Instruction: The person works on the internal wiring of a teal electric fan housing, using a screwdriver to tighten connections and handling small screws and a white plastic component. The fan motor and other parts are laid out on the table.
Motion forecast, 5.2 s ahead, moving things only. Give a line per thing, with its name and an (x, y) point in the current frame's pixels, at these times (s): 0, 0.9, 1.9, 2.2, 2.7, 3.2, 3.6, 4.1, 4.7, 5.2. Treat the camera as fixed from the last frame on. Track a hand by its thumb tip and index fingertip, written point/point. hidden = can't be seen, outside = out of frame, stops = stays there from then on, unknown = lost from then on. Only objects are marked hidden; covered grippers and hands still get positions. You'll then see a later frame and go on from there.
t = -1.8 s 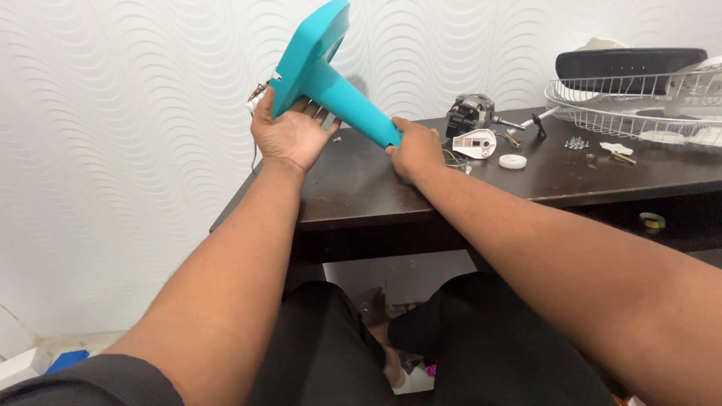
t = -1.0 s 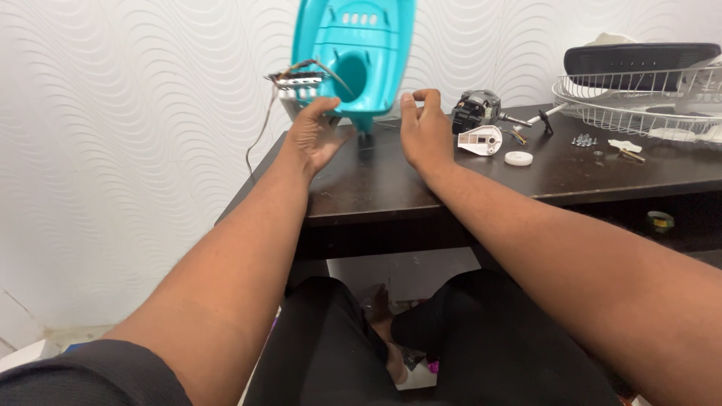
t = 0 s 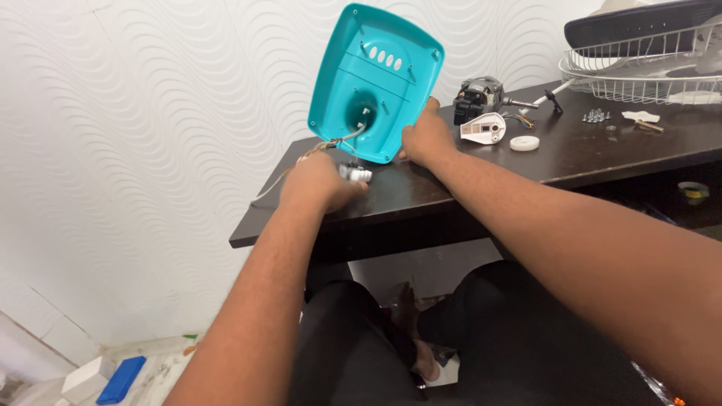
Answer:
teal plastic fan base housing: (376, 85) (400, 77) (416, 87) (377, 88) (362, 98) (354, 99) (362, 104) (367, 109) (364, 109) (360, 111)
black push-button switch block: (354, 173) (366, 119) (406, 79) (411, 74) (411, 74) (390, 85) (370, 87) (356, 69) (346, 68) (353, 66)
white cylindrical capacitor: hidden hidden (341, 167) (352, 169) (369, 177) (364, 181) (363, 187) (366, 183) (362, 180) (347, 187)
left hand: (363, 190)/(334, 176) (360, 101)/(357, 135) (402, 53)/(394, 45) (348, 51)/(339, 52) (322, 119)/(318, 104) (329, 139)/(326, 124) (338, 141)/(336, 120) (343, 141)/(341, 120) (334, 148)/(334, 130) (338, 66)/(312, 46)
right hand: (412, 129)/(428, 108) (401, 120)/(395, 90) (394, 96)/(418, 80) (401, 88)/(417, 74) (400, 91)/(419, 75) (394, 104)/(402, 78) (378, 102)/(376, 70) (384, 73)/(383, 69) (372, 70)/(384, 61) (369, 72)/(398, 61)

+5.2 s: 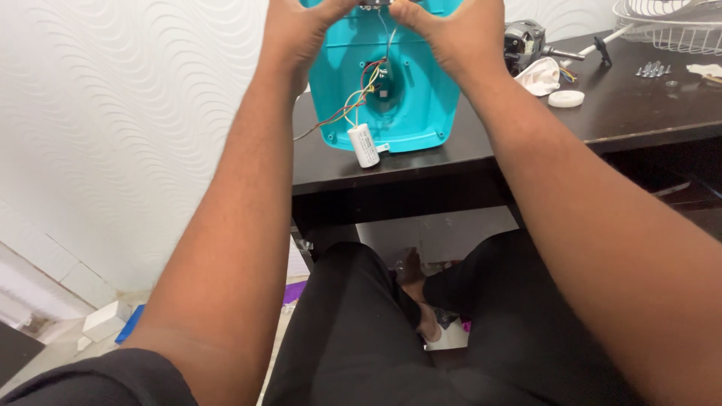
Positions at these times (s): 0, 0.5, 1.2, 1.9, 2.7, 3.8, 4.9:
teal plastic fan base housing: (381, 59) (387, 65) (406, 59) (422, 44) (399, 42) (397, 54) (401, 60)
black push-button switch block: (376, 3) (384, 6) outside outside outside (392, 2) (394, 8)
white cylindrical capacitor: (363, 145) (367, 156) (387, 178) (389, 160) (385, 144) (388, 147) (386, 152)
left hand: (359, 0)/outside (360, 12)/(351, 12) (368, 5)/(362, 26) (418, 20)/outside (391, 12)/outside (389, 16)/outside (393, 27)/(399, 11)
right hand: (394, 10)/outside (412, 4)/(429, 17) outside outside (677, 60)/(674, 53) (648, 84)/(650, 79) outside

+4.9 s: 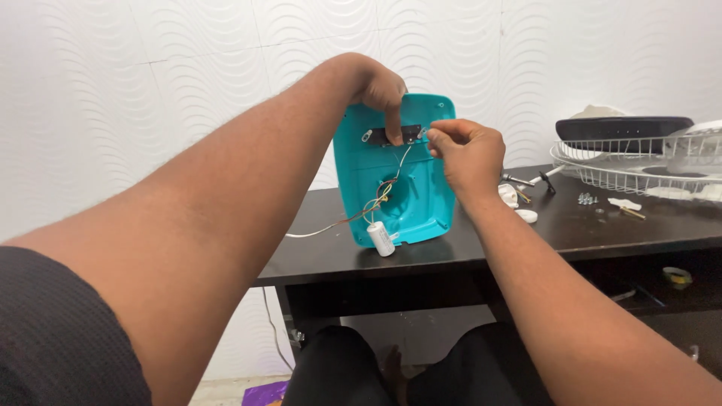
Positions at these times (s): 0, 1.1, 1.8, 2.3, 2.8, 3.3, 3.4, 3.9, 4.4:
right hand: (431, 131)/(432, 128) (429, 140)/(432, 134) (432, 140)/(438, 143) (434, 141)/(435, 140) (437, 140)/(440, 141) (435, 140)/(438, 132) (434, 138)/(437, 131) (439, 137)/(443, 135) (435, 139)/(439, 138)

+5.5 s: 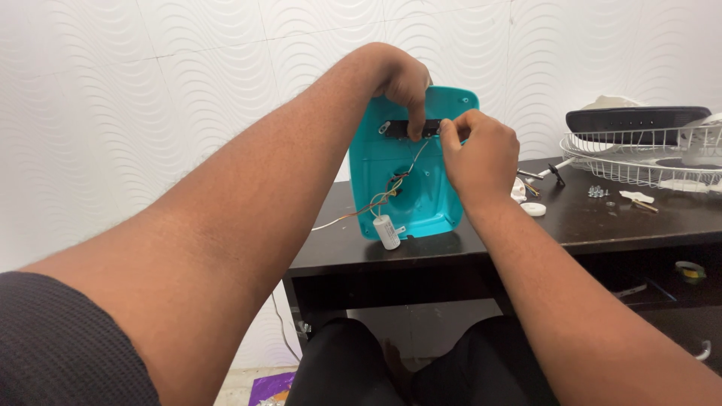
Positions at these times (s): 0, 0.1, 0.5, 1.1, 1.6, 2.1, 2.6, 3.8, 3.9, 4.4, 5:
right hand: (443, 122)/(452, 134) (443, 122)/(452, 135) (448, 117)/(446, 142) (444, 129)/(448, 126) (446, 125)/(450, 138) (455, 117)/(446, 145) (446, 128)/(449, 129) (448, 126)/(453, 135) (448, 127)/(453, 138) (448, 125)/(457, 135) (449, 123)/(437, 146)

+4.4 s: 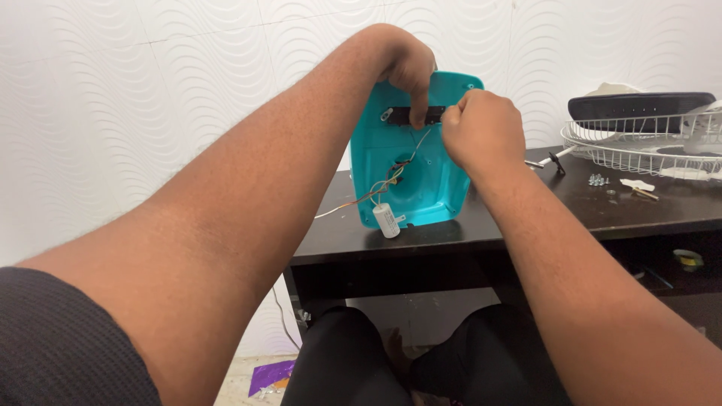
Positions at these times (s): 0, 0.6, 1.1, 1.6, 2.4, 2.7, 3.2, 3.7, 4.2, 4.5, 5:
teal plastic fan base housing: (414, 150) (415, 151) (408, 148) (406, 150) (404, 146) (404, 148) (389, 146) (375, 144) (377, 161) (393, 163) (390, 160)
black push-button switch block: (414, 115) (415, 116) (405, 111) (405, 115) (403, 112) (404, 113) (386, 113) (346, 129) (350, 171) (361, 169) (359, 168)
white cylindrical capacitor: (386, 220) (389, 221) (391, 220) (388, 224) (388, 221) (387, 222) (384, 220) (388, 226) (409, 222) hidden hidden
small silver screw: hidden hidden (436, 105) (436, 110) (434, 107) (435, 109) (417, 104) (362, 100) (343, 143) (355, 143) (353, 141)
small silver screw: hidden hidden hidden hidden hidden hidden hidden hidden (405, 170) (369, 180) (367, 197)
left hand: (412, 132)/(414, 109) (414, 133)/(413, 107) (405, 125)/(399, 106) (406, 131)/(402, 110) (406, 130)/(401, 95) (407, 131)/(401, 95) (387, 129)/(384, 96) (352, 136)/(351, 123) (355, 164)/(340, 156) (362, 174)/(353, 165) (360, 175)/(359, 177)
right hand: (453, 113)/(461, 123) (453, 111)/(441, 135) (545, 156)/(544, 167) (616, 174)/(623, 175) (595, 186)/(593, 175) (594, 186)/(593, 178) (585, 168)/(596, 164) (582, 167)/(598, 165) (410, 172)/(409, 166) (372, 180)/(370, 175) (372, 201)/(373, 197)

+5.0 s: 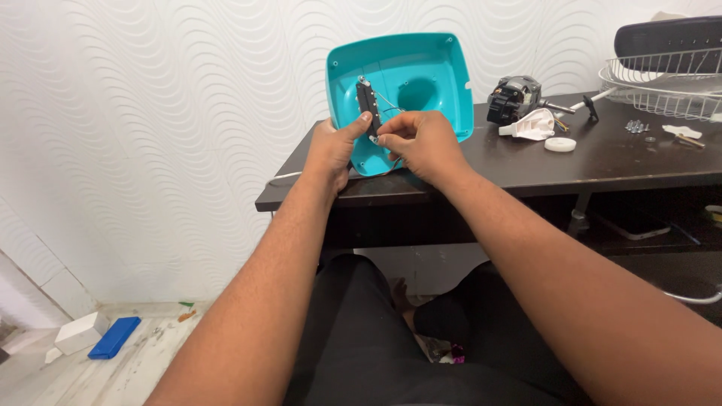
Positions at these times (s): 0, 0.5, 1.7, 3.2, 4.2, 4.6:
right hand: (380, 141)/(382, 137) (383, 141)/(388, 139) (379, 143)/(391, 147) (367, 74)/(373, 75) (370, 74)/(368, 68) (421, 82)/(418, 79)

